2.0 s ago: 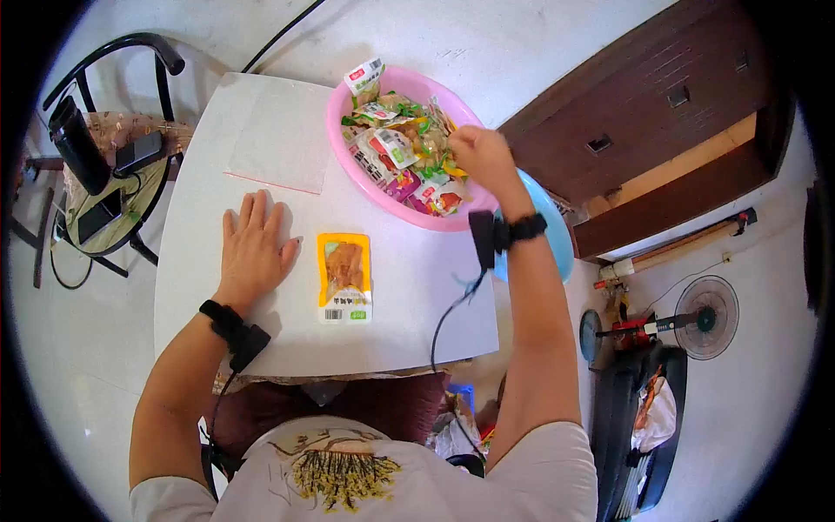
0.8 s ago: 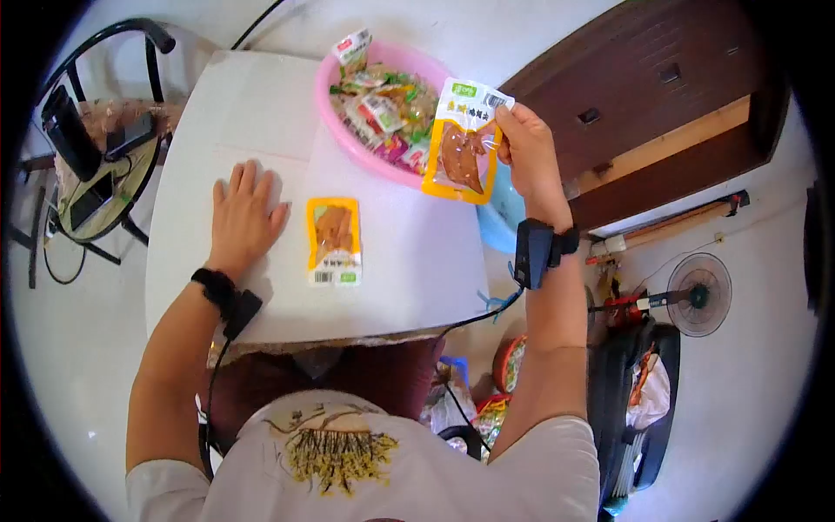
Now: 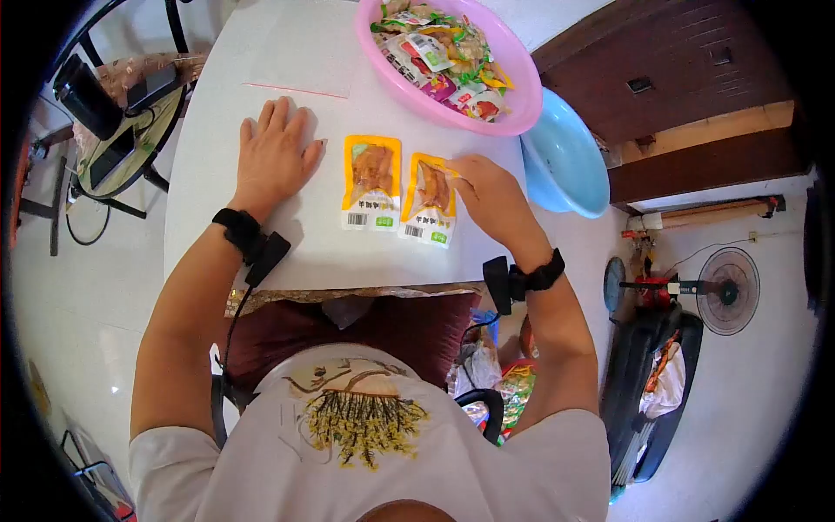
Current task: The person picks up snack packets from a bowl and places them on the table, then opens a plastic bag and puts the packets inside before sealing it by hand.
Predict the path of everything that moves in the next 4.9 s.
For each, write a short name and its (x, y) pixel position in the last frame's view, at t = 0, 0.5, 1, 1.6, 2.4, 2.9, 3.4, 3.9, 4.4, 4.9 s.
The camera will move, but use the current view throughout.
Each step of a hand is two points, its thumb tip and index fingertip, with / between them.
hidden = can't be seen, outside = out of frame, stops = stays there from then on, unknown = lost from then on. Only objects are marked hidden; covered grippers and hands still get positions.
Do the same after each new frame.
yellow snack packet: (496, 76) (496, 76) (491, 80) (527, 76) (515, 218) (477, 213) (477, 204) (477, 215) stops
green snack packet: hidden hidden hidden hidden hidden hidden hidden (493, 46) (475, 34) (502, 48)
right hand: (453, 189)/(447, 174) (516, 85)/(516, 81) (487, 69)/(509, 83) (544, 84)/(541, 85) (551, 189)/(544, 191) (482, 170)/(476, 159) (450, 234)/(461, 193) (487, 175)/(495, 156) (458, 73)/(462, 47) (508, 52)/(504, 44)

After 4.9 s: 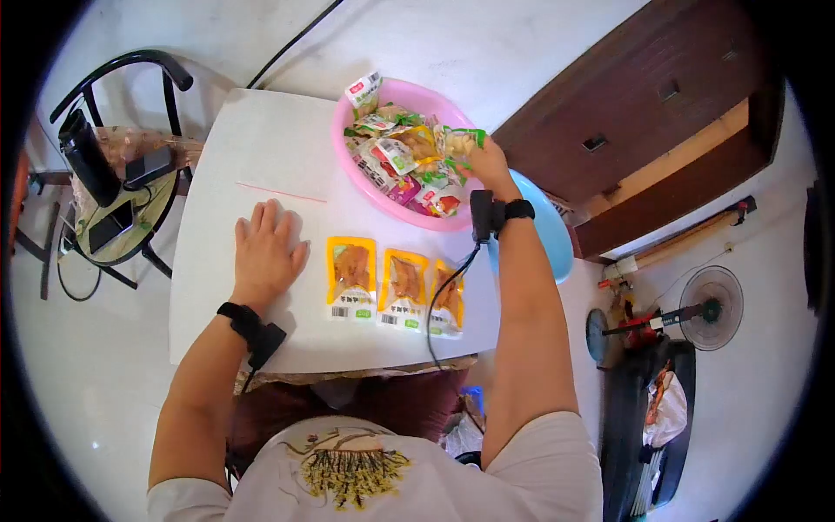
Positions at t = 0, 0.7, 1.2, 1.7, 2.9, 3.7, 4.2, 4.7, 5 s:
yellow snack packet: (446, 299) (446, 299) (446, 299) (446, 299) (446, 299) (446, 299) (443, 290) (468, 275) (525, 222)
green snack packet: (459, 142) (378, 245) (293, 249) (276, 258) stops
green snack packet: hidden hidden hidden hidden (455, 135) (229, 228) (233, 240) (226, 248) (226, 258)
left hand: (298, 247)/(287, 215) (296, 237)/(298, 225) (272, 265)/(290, 236) (258, 236)/(250, 200) (252, 238)/(244, 206) (262, 257)/(229, 214) (242, 252)/(215, 224) (270, 292)/(259, 240) (253, 357)/(236, 307)
right hand: (464, 145)/(462, 137) (419, 240)/(404, 221) (384, 291)/(369, 280) (463, 188)/(457, 185) (484, 143)/(472, 135) (279, 333)/(260, 343) (420, 331)/(440, 294) (481, 305)/(477, 297) (550, 259)/(543, 245)

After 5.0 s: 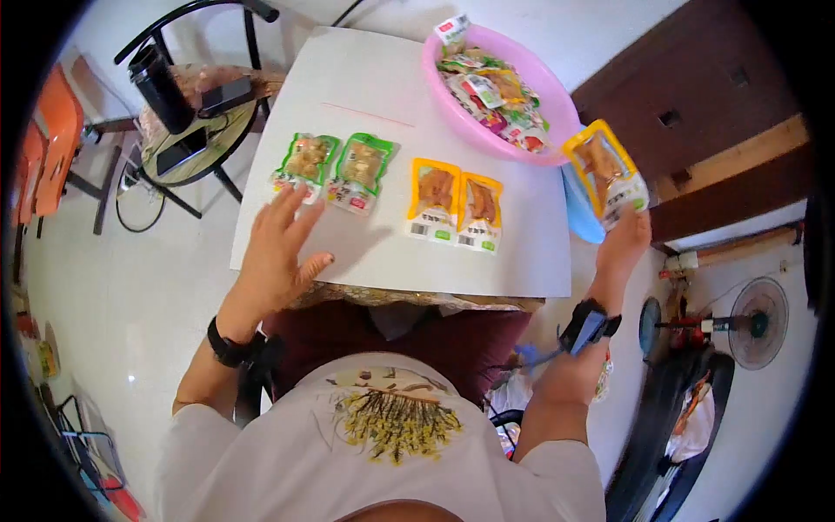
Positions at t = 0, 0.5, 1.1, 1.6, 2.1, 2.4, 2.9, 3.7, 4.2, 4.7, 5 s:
yellow snack packet: (433, 200) (433, 200) (417, 194) stops
yellow snack packet: (480, 211) (480, 211) (463, 204) (450, 203) (457, 201) (457, 201) (457, 201) (472, 200) (468, 200) (478, 209) (470, 209)
yellow snack packet: (605, 172) (527, 127) stops
clear zip plastic bag: (377, 78) (377, 78) (382, 80) (371, 80) (467, 196) (531, 230) (534, 224) stops
left hand: (327, 256)/(319, 203) (298, 203)/(302, 158) (356, 106)/(356, 104) (332, 58)/(325, 62) (462, 265)/(473, 262) (493, 265)/(499, 261) (454, 223)/(445, 201) (468, 229)/(468, 191) (468, 234)/(459, 206) (473, 226)/(472, 208) (463, 218)/(457, 201)
right hand: (630, 203)/(623, 190) (472, 208)/(487, 169) (427, 253)/(431, 212) (426, 243)/(436, 203) (488, 273)/(499, 254) (523, 296)/(524, 293) (529, 271)/(530, 267) (519, 267)/(520, 267) stops

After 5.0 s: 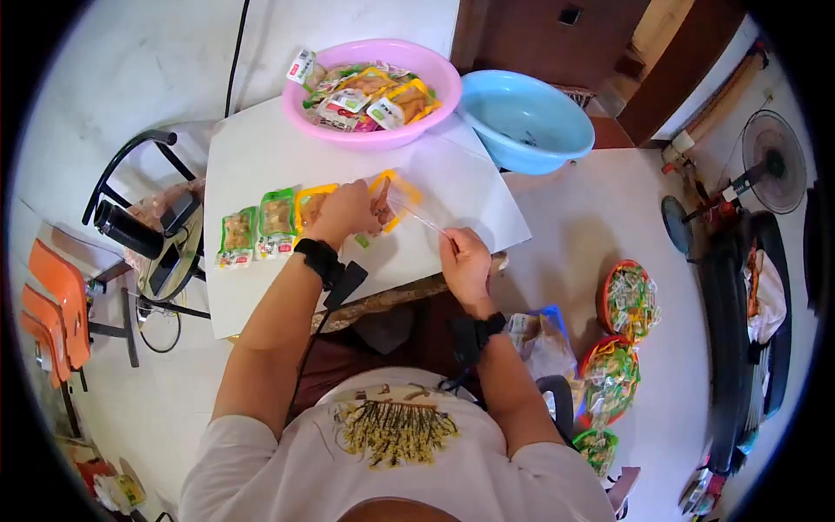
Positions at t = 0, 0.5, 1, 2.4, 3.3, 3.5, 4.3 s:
yellow snack packet: (311, 213) (311, 213) (311, 213) (311, 213) (311, 213) (316, 214) (306, 258)
yellow snack packet: (380, 206) (329, 219) (371, 276) (401, 214) (407, 190) stops
clear zip plastic bag: (444, 187) (427, 188) (418, 199) (420, 213) (408, 210) stops
left hand: (375, 217)/(364, 205) (314, 230)/(319, 229) (348, 279)/(359, 275) (380, 248)/(381, 239) (366, 245)/(364, 206) (331, 247)/(316, 210) (298, 278)/(296, 268)
right hand: (444, 239)/(446, 236) (439, 238)/(440, 236) (421, 253)/(418, 245) (418, 269)/(417, 261) (417, 270)/(419, 263) (416, 268)/(419, 263) (426, 270)/(429, 267)

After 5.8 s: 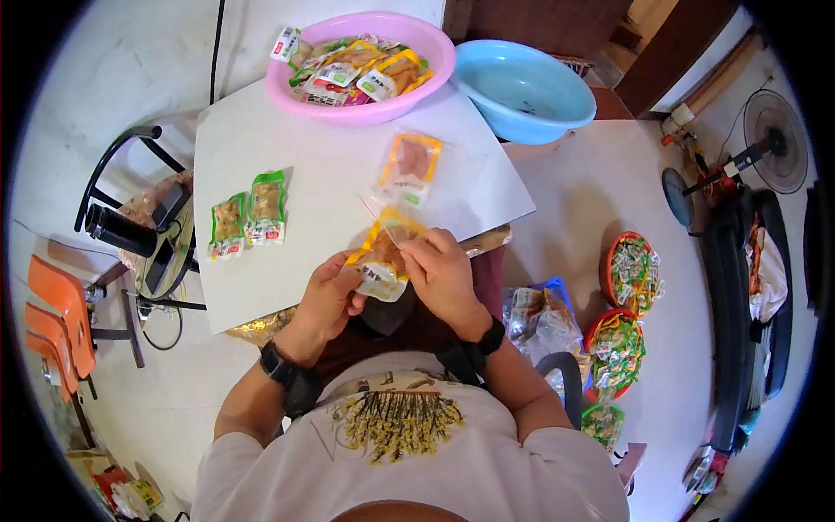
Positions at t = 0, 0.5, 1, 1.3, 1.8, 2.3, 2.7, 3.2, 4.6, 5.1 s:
yellow snack packet: (385, 253) (440, 219) (474, 203) (476, 190) (384, 194) stops
green snack packet: (267, 207) (267, 207) (267, 207) (267, 207) (267, 207) (267, 207) (273, 200) (253, 215) (336, 189) (339, 187)
clear zip plastic bag: (420, 191) (440, 196) (451, 201) (448, 195) (363, 209) (330, 224) (341, 226) (334, 229) (323, 224) (321, 229)
left hand: (360, 273)/(369, 253) (421, 224)/(430, 213) (453, 222)/(453, 213) (442, 175)/(453, 182) (368, 212)/(364, 196) (258, 231)/(249, 233) (281, 225)/(255, 215) (241, 237)/(241, 229) (325, 215)/(326, 202) (285, 290)/(290, 284)
right hand: (407, 256)/(404, 244) (430, 258)/(428, 248) (450, 260)/(450, 253) (449, 262)/(449, 253) (377, 267)/(371, 260) (365, 274)/(359, 270) (388, 271)/(385, 267) (373, 271)/(371, 267) (340, 279)/(339, 272) (350, 278)/(349, 273)

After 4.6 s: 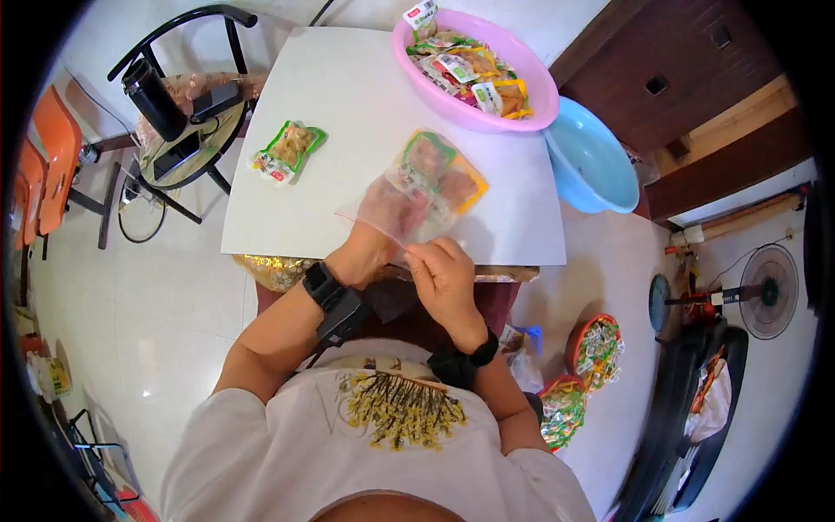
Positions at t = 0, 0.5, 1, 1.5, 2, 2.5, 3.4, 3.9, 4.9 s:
green snack packet: (420, 170) (423, 169) (423, 169) (423, 169) (423, 169) (423, 169) (423, 169) (421, 177) (393, 210)
green snack packet: (288, 151) (288, 151) (289, 154) (294, 256) (409, 231) (460, 197) (460, 199) (467, 194) (448, 229)
clear zip plastic bag: (416, 198) (409, 201) (413, 203) (417, 201) (422, 204) (431, 205) (427, 202) (464, 175) (437, 205)
left hand: (409, 189)/(410, 177) (344, 242)/(347, 239) (278, 166)/(268, 159) (259, 257)/(267, 244) (371, 242)/(384, 238) (416, 237)/(423, 211) (352, 218)/(355, 208) (389, 143)/(386, 130) (366, 135)/(362, 125)
right hand: (409, 256)/(411, 249) (416, 258)/(417, 253) (416, 261)/(419, 258) (416, 252)/(420, 249) (416, 261)/(417, 253) (427, 269)/(432, 262) (452, 283)/(450, 273) (543, 195)/(551, 189) (533, 186)/(541, 188)

